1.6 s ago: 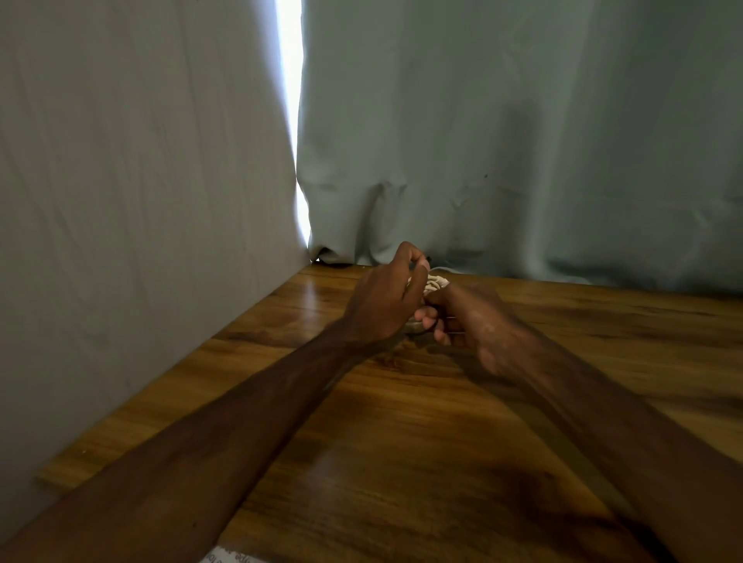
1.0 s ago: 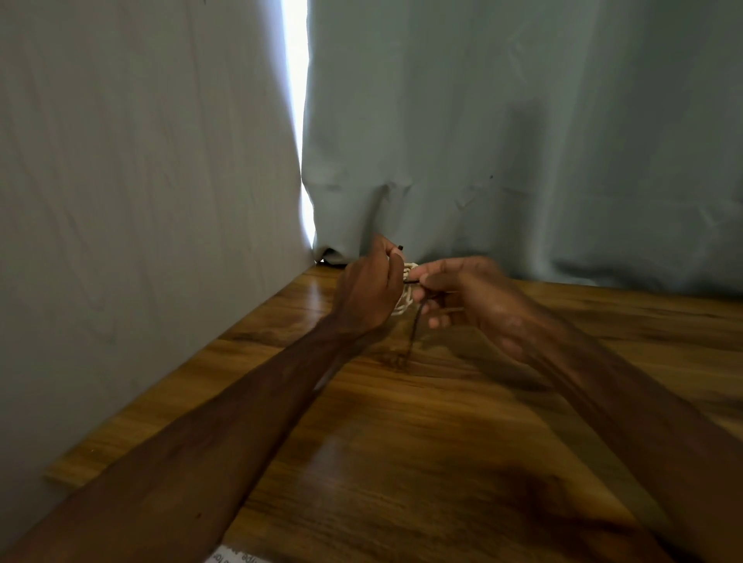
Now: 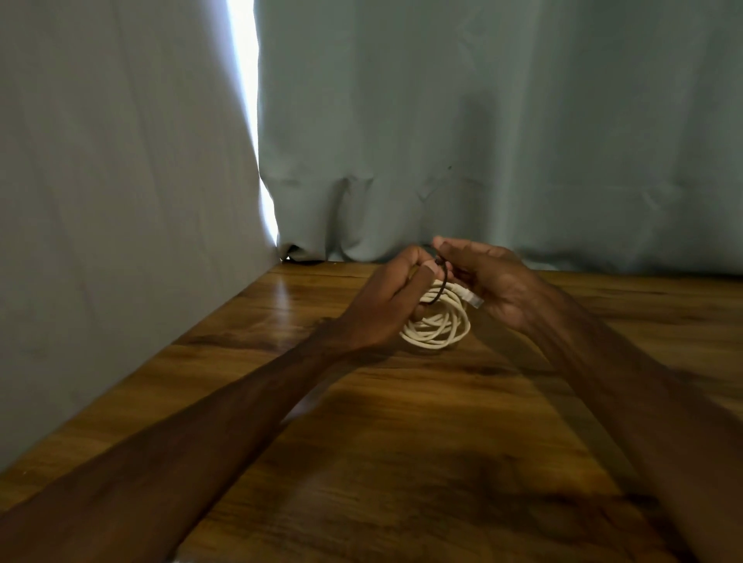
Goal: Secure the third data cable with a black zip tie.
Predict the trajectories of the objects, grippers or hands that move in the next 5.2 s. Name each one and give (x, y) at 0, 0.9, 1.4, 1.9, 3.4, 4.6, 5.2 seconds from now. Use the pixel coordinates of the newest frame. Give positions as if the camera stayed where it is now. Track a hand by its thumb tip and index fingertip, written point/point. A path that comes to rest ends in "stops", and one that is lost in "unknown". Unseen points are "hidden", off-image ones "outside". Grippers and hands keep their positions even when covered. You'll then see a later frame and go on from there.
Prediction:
coiled white data cable: (437, 316) (426, 320) (416, 305) (373, 265) (406, 287) (441, 318) (397, 297)
black zip tie: (442, 279) (435, 287) (413, 274) (370, 245) (400, 257) (443, 289) (392, 269)
left hand: (434, 266)/(437, 280) (434, 267)/(439, 278) (407, 254)/(418, 267) (358, 230)/(367, 239) (389, 243)/(397, 255) (435, 262)/(443, 273) (385, 260)/(388, 263)
right hand: (435, 245)/(431, 248) (426, 323)/(413, 319) (425, 306)/(411, 298) (377, 276)/(361, 271) (421, 207)/(414, 224) (428, 259)/(418, 260) (397, 291)/(385, 256)

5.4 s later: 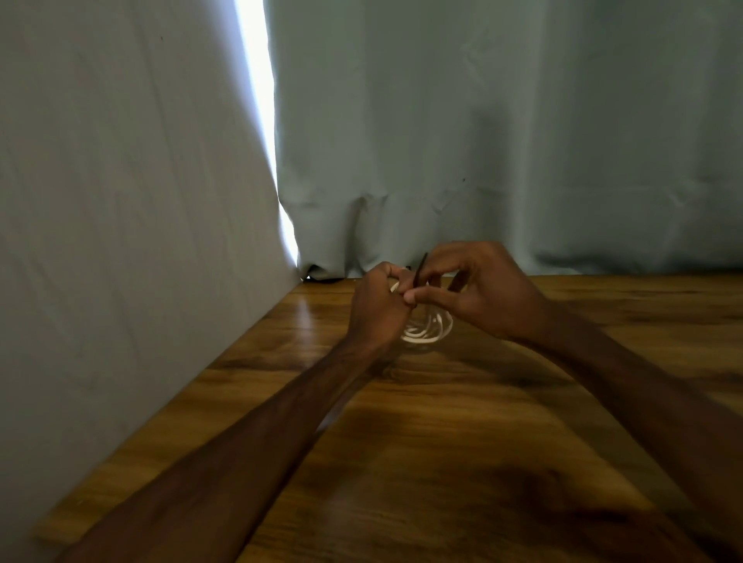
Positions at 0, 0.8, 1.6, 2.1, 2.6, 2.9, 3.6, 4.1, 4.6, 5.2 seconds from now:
coiled white data cable: (425, 316) (467, 319) (442, 308) (418, 279) (418, 280) (409, 292) (429, 312) (436, 312) stops
black zip tie: (417, 279) (463, 283) (429, 282) (410, 267) (414, 265) (409, 275) (427, 278) (432, 283) (438, 288) (440, 288)
left hand: (418, 285)/(413, 285) (450, 268)/(452, 279) (425, 263)/(426, 283) (397, 249)/(406, 269) (402, 245)/(407, 261) (403, 254)/(404, 268) (415, 262)/(419, 274) (421, 266)/(428, 275) (428, 269)/(434, 278) (428, 269)/(436, 278)
right hand: (408, 297)/(407, 285) (450, 261)/(450, 287) (471, 224)/(463, 249) (409, 286)/(383, 291) (420, 285)/(418, 309) (418, 289)/(410, 307) (448, 242)/(433, 258) (450, 260)/(447, 256) (451, 272)/(445, 274) (451, 271)/(443, 269)

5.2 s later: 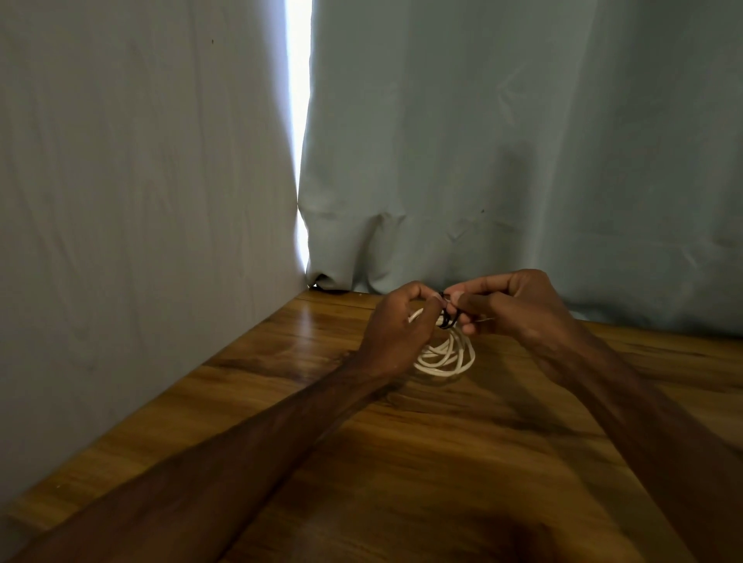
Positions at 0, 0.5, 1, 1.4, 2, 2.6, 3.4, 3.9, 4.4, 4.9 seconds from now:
coiled white data cable: (442, 346) (442, 347) (445, 353) (444, 354) (456, 359) (450, 357) (460, 370) (467, 365) (470, 361) (462, 350)
black zip tie: (447, 317) (447, 319) (456, 329) (462, 337) (466, 326) (448, 323) (457, 333) (476, 312) (480, 304) (472, 296)
left hand: (438, 296)/(444, 306) (440, 298)/(445, 308) (451, 306)/(450, 316) (461, 313)/(456, 319) (454, 302)/(465, 321) (435, 298)/(446, 326) (443, 312)/(450, 348) (467, 326)/(465, 352) (478, 317)/(469, 348) (468, 316)/(462, 332)
right hand: (461, 302)/(453, 299) (462, 302)/(457, 302) (463, 310)/(454, 308) (470, 313)/(461, 313) (480, 292)/(472, 300) (455, 283)/(452, 285) (463, 291)/(458, 294) (495, 278)/(487, 286) (497, 274)/(488, 279) (485, 280)/(479, 278)

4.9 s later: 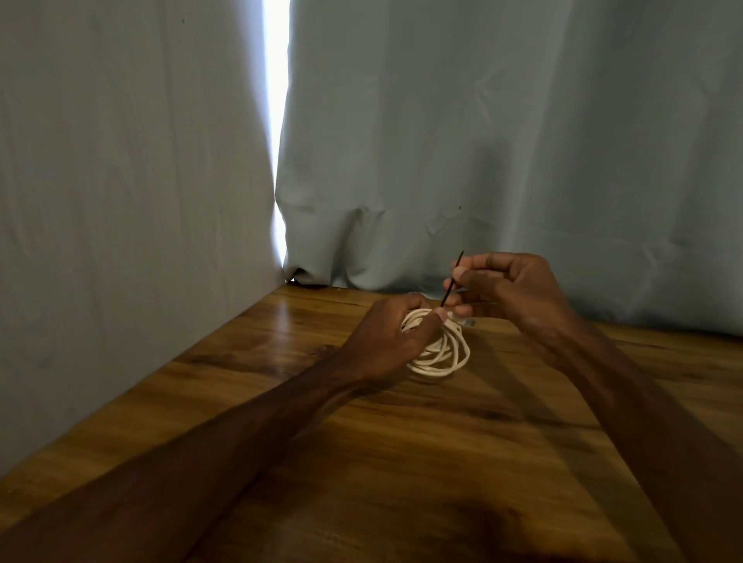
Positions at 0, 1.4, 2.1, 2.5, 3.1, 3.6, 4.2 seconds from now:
coiled white data cable: (438, 344) (437, 337) (437, 340) (437, 342) (431, 339) (430, 324) (456, 334)
black zip tie: (448, 290) (446, 291) (445, 294) (445, 298) (441, 295) (422, 277) (451, 309)
left hand: (444, 310)/(438, 326) (449, 307)/(435, 316) (449, 308)/(436, 318) (451, 311)/(439, 323) (443, 309)/(434, 325) (427, 287)/(431, 314) (438, 326)/(435, 321)
right hand: (460, 274)/(455, 273) (454, 284)/(447, 273) (453, 288)/(447, 278) (453, 296)/(449, 287) (454, 297)/(449, 284) (439, 324)/(436, 296) (460, 326)/(465, 311)

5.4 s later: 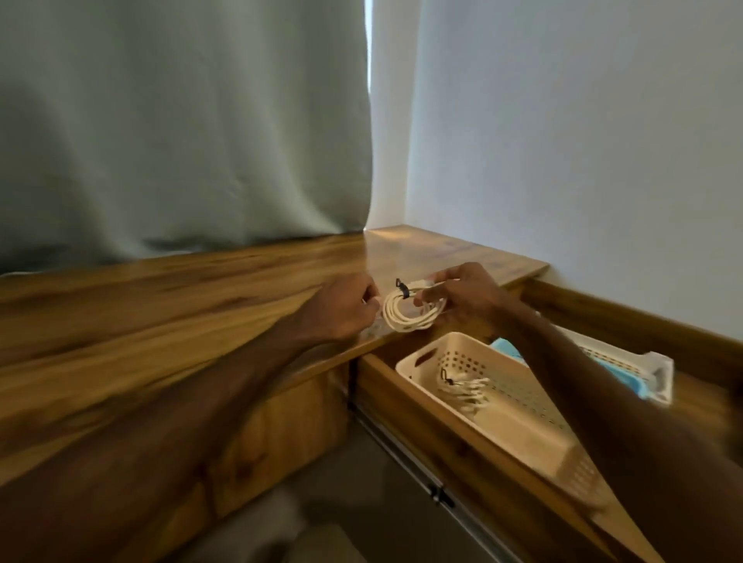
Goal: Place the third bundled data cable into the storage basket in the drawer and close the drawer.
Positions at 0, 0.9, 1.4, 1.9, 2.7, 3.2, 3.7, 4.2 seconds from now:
coiled white data cable: (412, 306) (558, 334) (559, 336) hidden hidden hidden hidden hidden
black zip tie: (403, 289) (564, 327) (563, 333) hidden hidden hidden hidden hidden
wooden drawer: (557, 418) (557, 418) (557, 418) (557, 418) (557, 418) (517, 383) (494, 356) (461, 342)
left hand: (379, 299)/(379, 304) (480, 334)/(481, 336) (477, 343)/(479, 337) (606, 449)/(613, 425) (608, 560)/(628, 536) (490, 456)/(503, 434) (454, 439)/(417, 317) (379, 351)/(385, 332)
right hand: (422, 299)/(424, 295) (569, 336)/(576, 338) (587, 331)/(586, 335) (610, 318)/(595, 320) (588, 459)/(583, 454) (579, 451)/(630, 438) (471, 374)/(510, 380) (428, 301)/(411, 320)

